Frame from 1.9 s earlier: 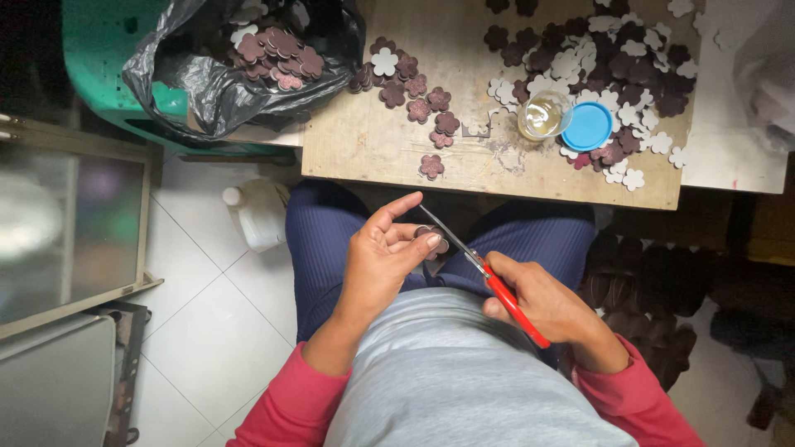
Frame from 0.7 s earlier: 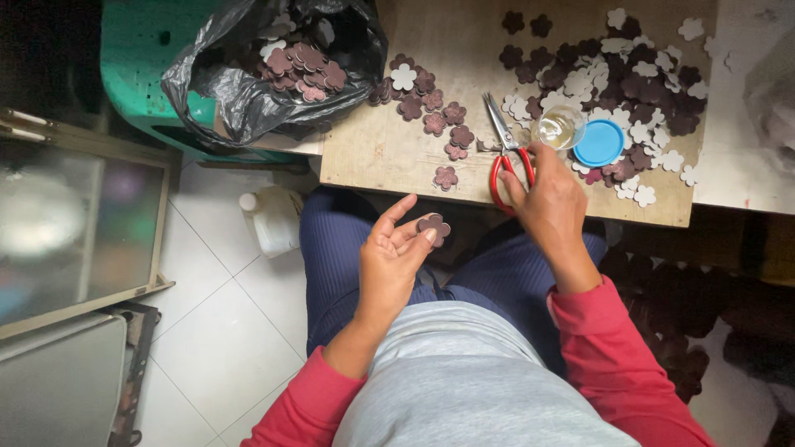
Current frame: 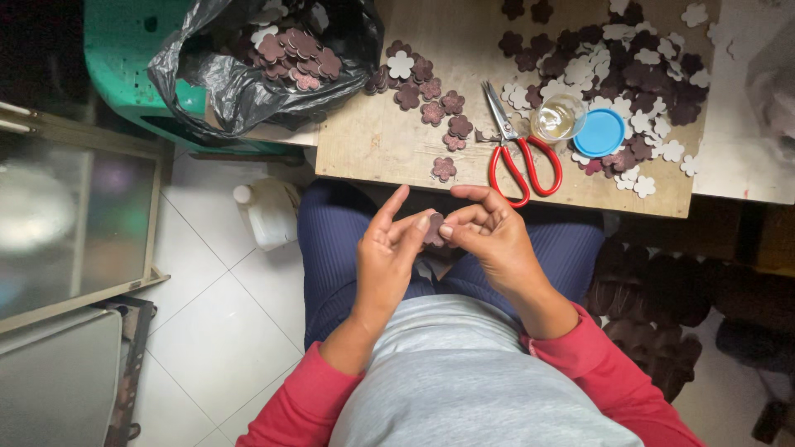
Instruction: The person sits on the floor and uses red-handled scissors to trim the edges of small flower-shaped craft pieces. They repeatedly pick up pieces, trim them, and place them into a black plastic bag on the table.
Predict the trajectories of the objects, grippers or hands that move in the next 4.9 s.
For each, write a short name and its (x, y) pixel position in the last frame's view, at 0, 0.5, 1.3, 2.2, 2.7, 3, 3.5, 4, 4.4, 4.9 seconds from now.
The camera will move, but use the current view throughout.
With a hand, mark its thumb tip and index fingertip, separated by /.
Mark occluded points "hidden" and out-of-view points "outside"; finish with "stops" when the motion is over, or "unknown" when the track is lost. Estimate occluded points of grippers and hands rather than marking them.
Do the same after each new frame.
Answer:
brown flower-shaped piece: (435, 228) (442, 230) (449, 233) (450, 232) (449, 230) (448, 241) (453, 238) (338, 100) (309, 39) hidden
left hand: (419, 220)/(407, 186) (430, 232)/(408, 196) (437, 233)/(425, 205) (444, 239)/(429, 204) (436, 232)/(422, 208) (449, 240)/(433, 206) (447, 234)/(435, 207) (329, 86)/(308, 70) (295, 7)/outside (417, 132)/(399, 105)
right hand: (451, 229)/(455, 193) (442, 244)/(449, 195) (450, 246)/(452, 197) (462, 230)/(468, 184) (451, 246)/(464, 189) (451, 257)/(456, 194) (451, 251)/(454, 193) (471, 224)/(486, 178) (479, 229)/(494, 188) (479, 236)/(495, 193)

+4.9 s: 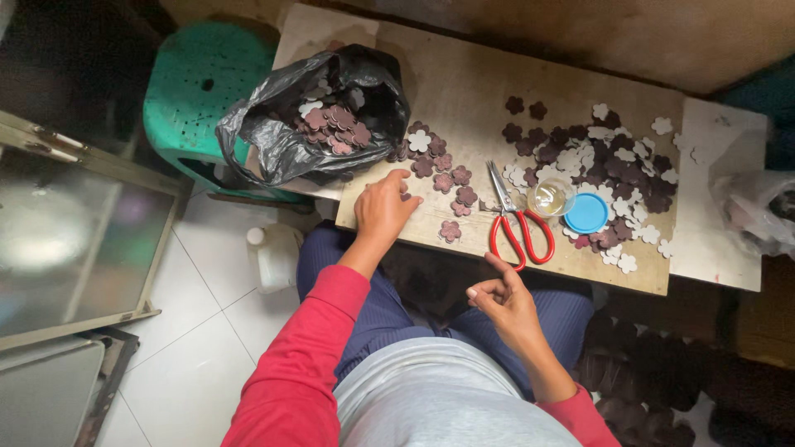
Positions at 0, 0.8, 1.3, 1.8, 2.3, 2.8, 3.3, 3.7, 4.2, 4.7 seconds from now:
brown flower-shaped piece: hidden (443, 190) (475, 275) (475, 279) (471, 282) (474, 283) (473, 284) (464, 286) (339, 114) hidden
left hand: (424, 196)/(409, 172) (446, 194)/(429, 163) (476, 289)/(464, 236) (466, 281)/(455, 244) (458, 275)/(454, 248) (464, 288)/(456, 254) (465, 289)/(459, 261) (455, 287)/(451, 267) (345, 121)/(327, 103) (445, 145)/(427, 105)
right hand: (472, 293)/(488, 256) (482, 291)/(499, 252) (489, 278)/(507, 235) (519, 271)/(511, 241) (487, 287)/(500, 248) (492, 289)/(503, 247) (484, 292)/(503, 250) (472, 294)/(492, 248) (482, 279)/(499, 243) (472, 304)/(487, 264)

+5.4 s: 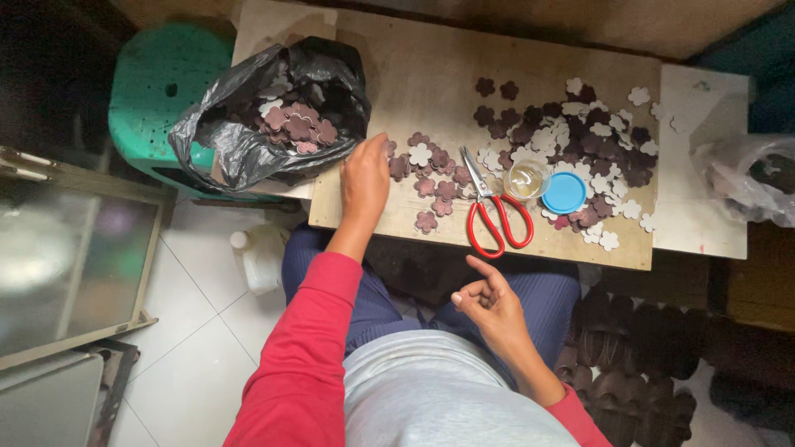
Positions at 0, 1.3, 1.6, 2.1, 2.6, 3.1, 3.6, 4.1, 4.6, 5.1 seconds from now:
brown and white flower-shaped piece: (420, 154) (422, 143) (467, 241) (480, 271) (477, 282) (463, 287) (449, 297) (444, 298) (445, 293) (444, 301)
left hand: (385, 149)/(385, 130) (414, 144)/(416, 135) (437, 235)/(441, 222) (443, 266)/(448, 252) (435, 266)/(449, 254) (440, 282)/(438, 256) (440, 292)/(438, 264) (437, 291)/(434, 261) (437, 290)/(435, 270) (432, 291)/(432, 283)
right hand: (457, 297)/(469, 259) (459, 291)/(472, 252) (466, 272)/(494, 219) (459, 273)/(478, 224) (470, 269)/(492, 226) (476, 268)/(483, 228) (454, 278)/(471, 230) (456, 283)/(470, 235) (452, 291)/(474, 237) (450, 293)/(478, 236)

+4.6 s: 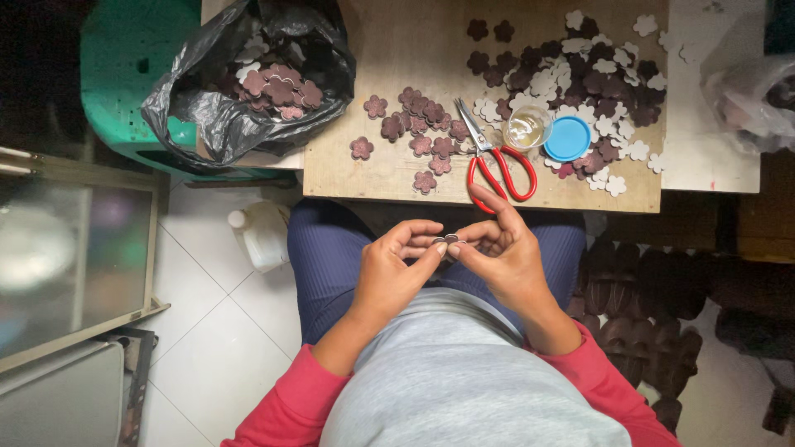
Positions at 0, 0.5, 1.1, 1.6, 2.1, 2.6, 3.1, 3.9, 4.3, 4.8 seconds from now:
brown and white flower-shaped piece: (448, 241) (447, 247) (453, 246) (449, 249) (445, 245) (430, 241) (374, 169) hidden hidden hidden
brown flower-shaped piece: (375, 107) (375, 107) (375, 107) (375, 107) (375, 107) (375, 107) (375, 107) (378, 107) (377, 106) (449, 208)
left hand: (441, 247)/(437, 228) (436, 249)/(435, 240) (446, 250)/(442, 236) (421, 240)/(424, 229) (401, 228)/(384, 197) (427, 243)/(428, 240) (366, 167)/(366, 165) (377, 107)/(373, 89) (382, 111)/(363, 88) (440, 221)/(434, 190)
right hand: (456, 248)/(476, 190) (455, 249)/(479, 189) (459, 250)/(485, 190) (459, 249)/(483, 190) (458, 244)/(476, 187) (440, 238)/(452, 189) (445, 225)/(459, 184) (451, 255)/(465, 208) (451, 254)/(466, 206) (460, 222)/(486, 160)

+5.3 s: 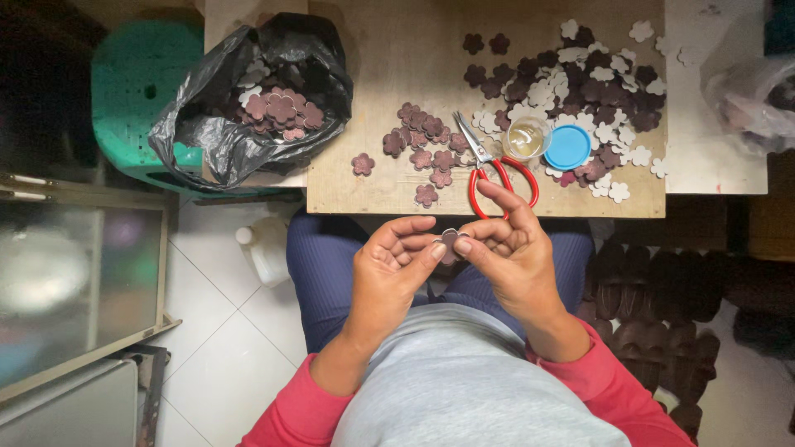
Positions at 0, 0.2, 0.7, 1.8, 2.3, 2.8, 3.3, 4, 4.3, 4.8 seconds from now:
brown flower-shaped piece: (450, 241) (446, 240) (440, 237) (435, 239) (434, 237) (435, 237) (383, 211) (312, 122) (318, 131) (334, 161)
left hand: (438, 250)/(431, 223) (435, 249)/(423, 224) (426, 243)/(410, 228) (425, 247)/(423, 232) (423, 244)/(421, 232) (428, 244)/(424, 225) (383, 223)/(372, 214) (307, 131)/(293, 122) (383, 128)/(370, 106) (407, 155)/(389, 129)
right hand: (464, 244)/(484, 186) (461, 242)/(477, 186) (452, 251)/(469, 190) (460, 235)/(477, 186) (456, 238)/(475, 186) (457, 236)/(476, 184) (463, 227)/(478, 186) (471, 229)/(484, 191) (479, 231)/(492, 196) (484, 236)/(495, 203)

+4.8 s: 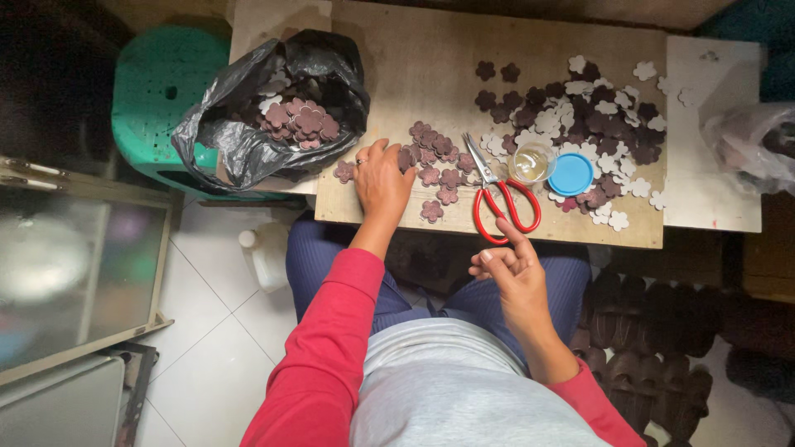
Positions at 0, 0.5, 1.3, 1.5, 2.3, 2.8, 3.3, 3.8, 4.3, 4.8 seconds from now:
brown flower-shaped piece: (405, 159) (463, 226) (463, 264) (464, 263) (457, 263) (457, 274) (443, 250) (440, 258) (415, 242) (422, 249)
left hand: (415, 172)/(399, 146) (460, 244)/(461, 204) (452, 261)/(454, 252) (452, 263)/(457, 254) (449, 260)/(448, 251) (451, 263)/(454, 254) (436, 261)/(428, 236) (430, 265)/(428, 245) (400, 231)/(401, 223) (359, 165)/(346, 153)
right hand: (486, 255)/(498, 223) (464, 239)/(501, 184) (463, 286)/(494, 207) (469, 278)/(494, 211) (459, 279)/(453, 281) (459, 281)/(451, 293) (482, 251)/(468, 243) (445, 259)/(449, 223) (419, 239)/(423, 210) (425, 244)/(431, 215)

